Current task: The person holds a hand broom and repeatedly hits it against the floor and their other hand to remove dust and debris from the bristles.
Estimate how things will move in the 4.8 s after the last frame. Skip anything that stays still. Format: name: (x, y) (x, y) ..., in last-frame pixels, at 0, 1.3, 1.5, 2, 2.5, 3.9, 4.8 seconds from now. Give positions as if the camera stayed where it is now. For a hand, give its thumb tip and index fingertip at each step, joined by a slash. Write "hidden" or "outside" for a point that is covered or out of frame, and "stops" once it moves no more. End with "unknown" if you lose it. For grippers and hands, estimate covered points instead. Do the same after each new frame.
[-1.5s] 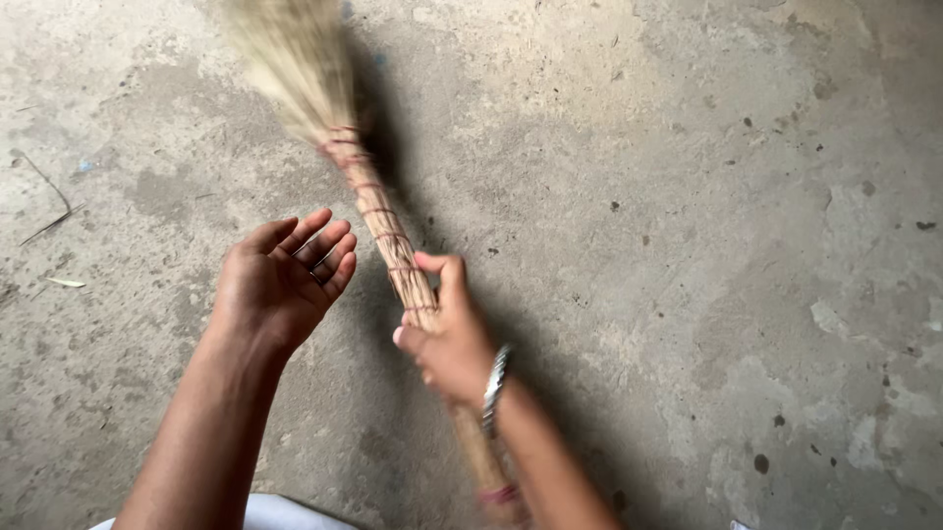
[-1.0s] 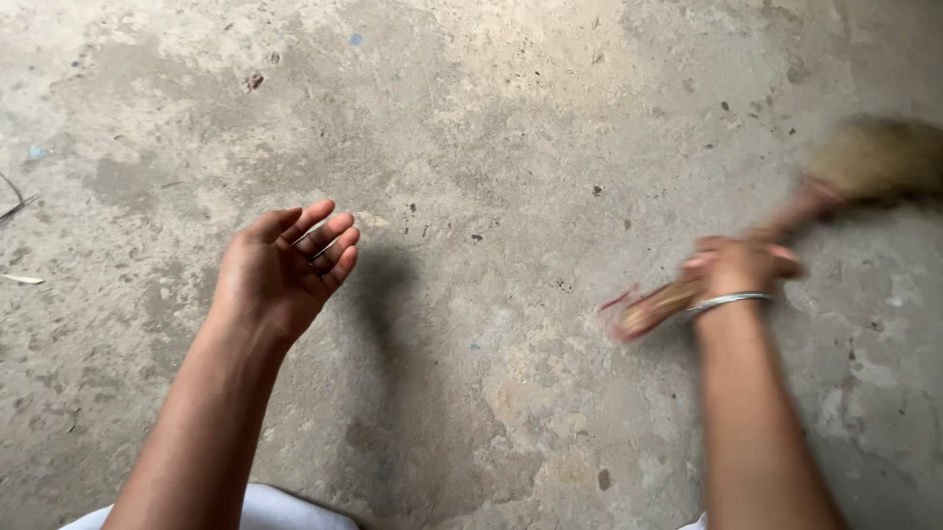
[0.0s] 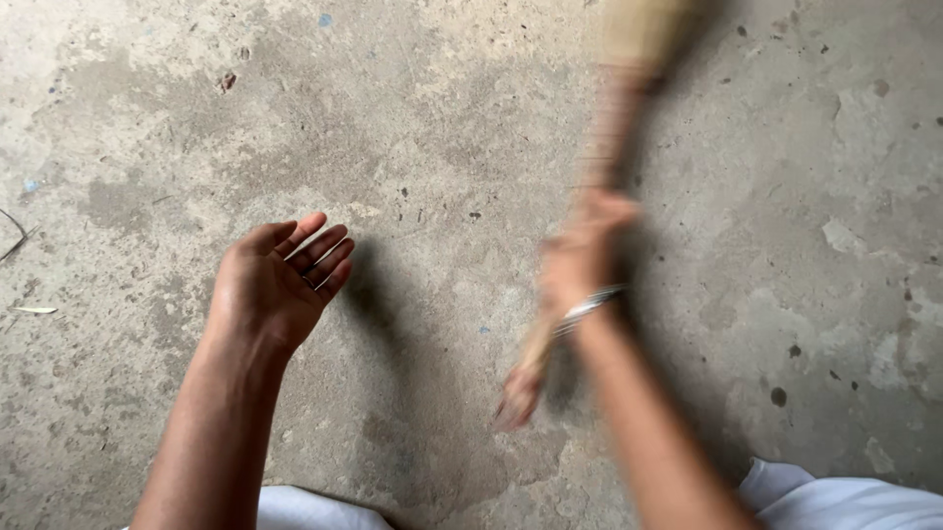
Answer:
straw hand broom with red binding: (611, 132) (517, 85) (853, 124) (333, 182) (877, 116) (284, 191) (311, 182)
right hand: (580, 213)/(579, 214) (529, 182)/(544, 150) (795, 167)/(824, 156) (383, 330)/(387, 261) (818, 142)/(780, 134) (357, 328)/(357, 247) (380, 320)/(378, 244)

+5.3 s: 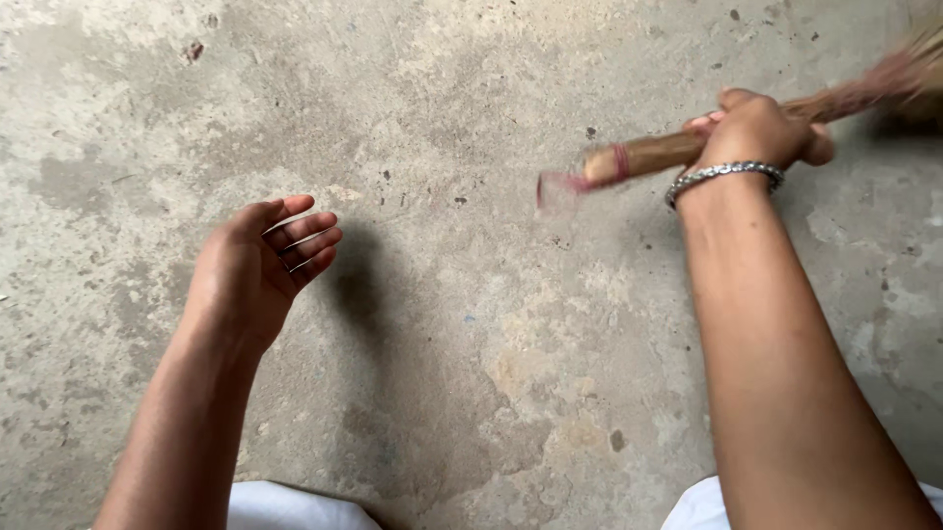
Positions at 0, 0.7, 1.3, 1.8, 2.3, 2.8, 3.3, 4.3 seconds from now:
straw hand broom with red binding: (847, 99) (494, 46) (295, 163) (846, 82) (213, 199) (829, 152) (271, 129) (508, 21)
left hand: (277, 210)/(308, 203) (269, 194)/(282, 196) (320, 196)/(338, 211) (300, 207)/(331, 205) (302, 201)/(308, 212) (282, 197)/(308, 196) (241, 171)/(281, 198) (224, 187)/(287, 189)
right hand: (741, 110)/(796, 121) (503, 121)/(522, 96) (386, 325)/(370, 263) (719, 144)/(795, 123) (343, 342)/(317, 260) (719, 142)/(789, 141) (390, 285)/(364, 199) (538, 165)/(514, 162)

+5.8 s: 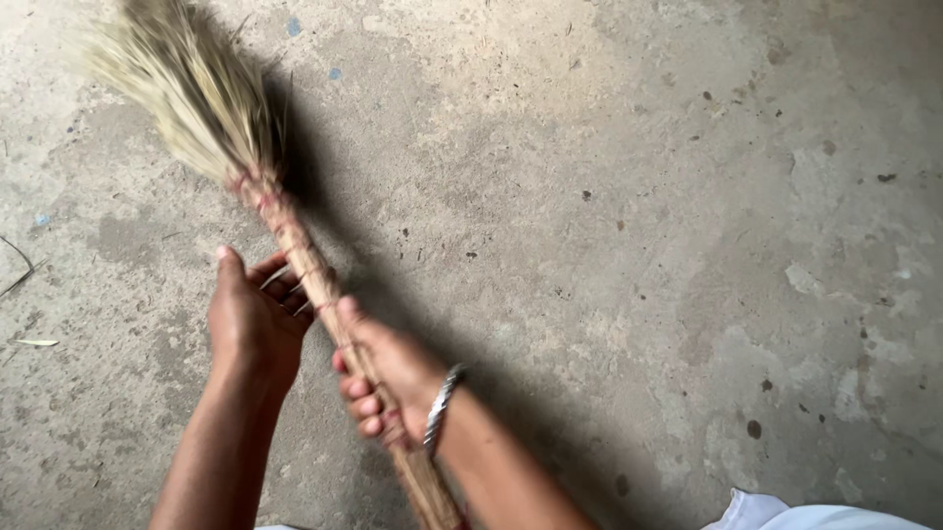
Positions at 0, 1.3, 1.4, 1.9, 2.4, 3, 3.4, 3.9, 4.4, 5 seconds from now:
straw hand broom with red binding: (287, 236) (593, 294) (475, 225) (581, 195) (242, 173) (449, 190) (383, 149) (363, 157) (688, 247) (320, 170)
left hand: (221, 254)/(295, 256) (566, 359)/(572, 352) (449, 291)/(454, 298) (563, 314)/(568, 314) (270, 225)/(253, 202) (419, 252)/(437, 241) (451, 234)/(445, 232) (352, 232)/(372, 228) (634, 310)/(652, 306) (400, 235)/(345, 206)
right hand: (344, 297)/(346, 370) (534, 281)/(573, 236) (533, 281)/(571, 238) (528, 281)/(567, 237) (534, 278)/(568, 241) (533, 281)/(569, 242) (537, 284)/(572, 245) (541, 284)/(577, 246) (538, 296)/(573, 248) (537, 287)/(572, 250)

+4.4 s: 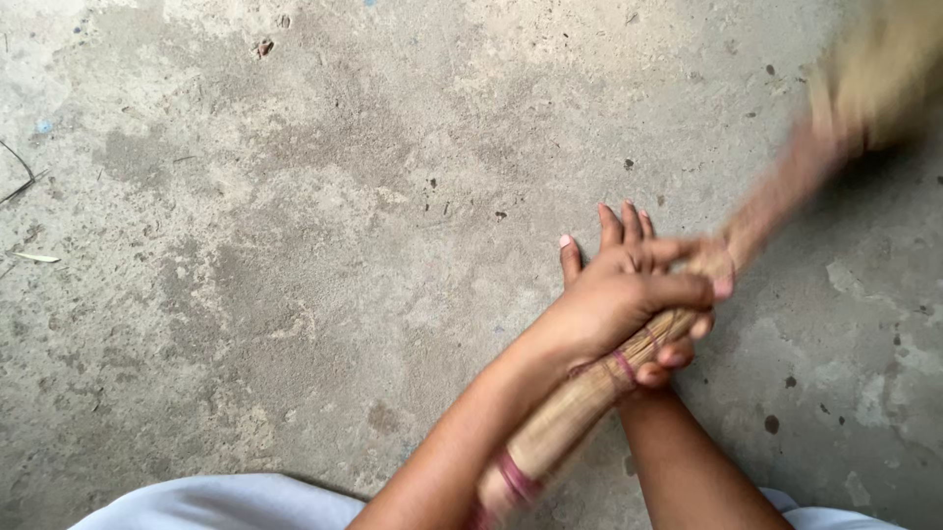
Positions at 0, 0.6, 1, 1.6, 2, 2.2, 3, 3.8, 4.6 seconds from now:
straw hand broom with red binding: (766, 209) (367, 80) (612, 158) (778, 214) (276, 102) (364, 85) (414, 74) (317, 69) (262, 65)
left hand: (694, 270)/(712, 269) (446, 166)/(385, 128) (556, 213)/(583, 205) (675, 258)/(685, 238) (377, 168)/(339, 146) (440, 154)/(445, 153) (484, 172)/(475, 156) (398, 151)/(410, 160) (331, 137)/(339, 140)

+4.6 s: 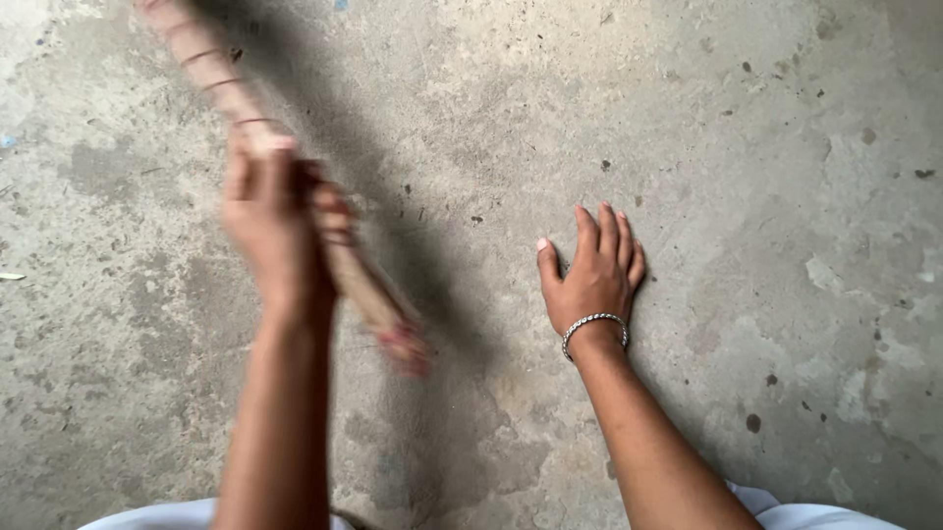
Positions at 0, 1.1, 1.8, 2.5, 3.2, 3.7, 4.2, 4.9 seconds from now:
straw hand broom with red binding: (214, 74) (692, 193) (456, 63) (338, 66) (241, 115) (622, 234) (567, 132) (310, 101)
left hand: (291, 144)/(301, 147) (643, 266)/(637, 215) (493, 165)/(499, 181) (402, 160)/(395, 166) (316, 217)/(307, 189) (558, 335)/(545, 273) (549, 308)/(546, 287) (381, 220)/(384, 220)
right hand: (545, 245)/(584, 209) (540, 251)/(581, 208) (545, 251)/(581, 208) (543, 248)/(582, 213) (587, 225)/(583, 212) (747, 218)/(698, 212) (818, 203)/(734, 184) (830, 190)/(751, 172)

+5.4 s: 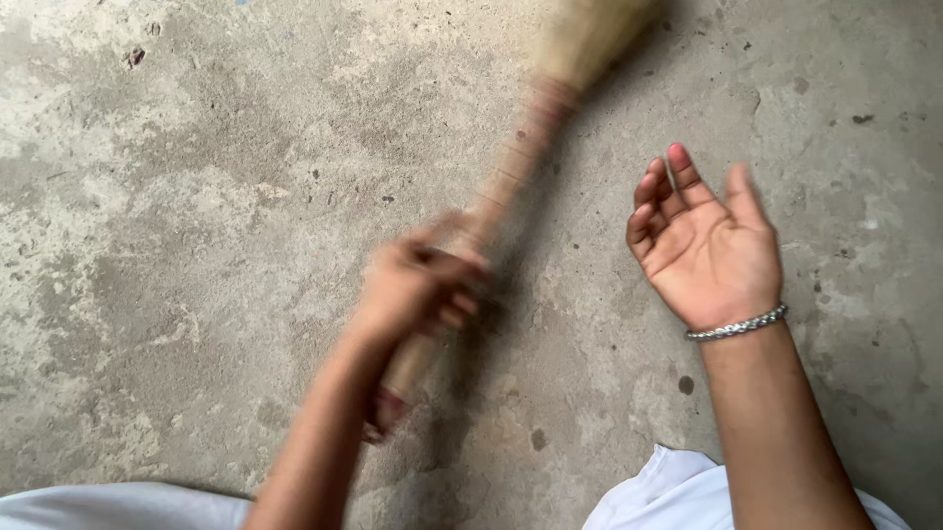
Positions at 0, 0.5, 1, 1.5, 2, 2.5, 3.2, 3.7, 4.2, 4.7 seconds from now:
straw hand broom with red binding: (519, 159) (640, 153) (223, 113) (650, 228) (413, 104) (398, 113) (566, 173) (520, 114) (314, 110) (681, 252)
left hand: (467, 272)/(462, 232) (581, 305)/(584, 312) (295, 203)/(289, 185) (579, 330)/(575, 310) (452, 225)/(461, 238) (399, 221)/(346, 185) (515, 297)/(477, 210) (523, 257)/(525, 268) (344, 213)/(296, 179) (612, 345)/(617, 293)
right hand: (744, 159)/(679, 155) (537, 259)/(557, 203) (540, 260)/(554, 208) (543, 264)/(556, 210) (546, 264)/(562, 214) (547, 262)/(561, 211) (549, 266)/(571, 213) (572, 240)/(613, 197) stops

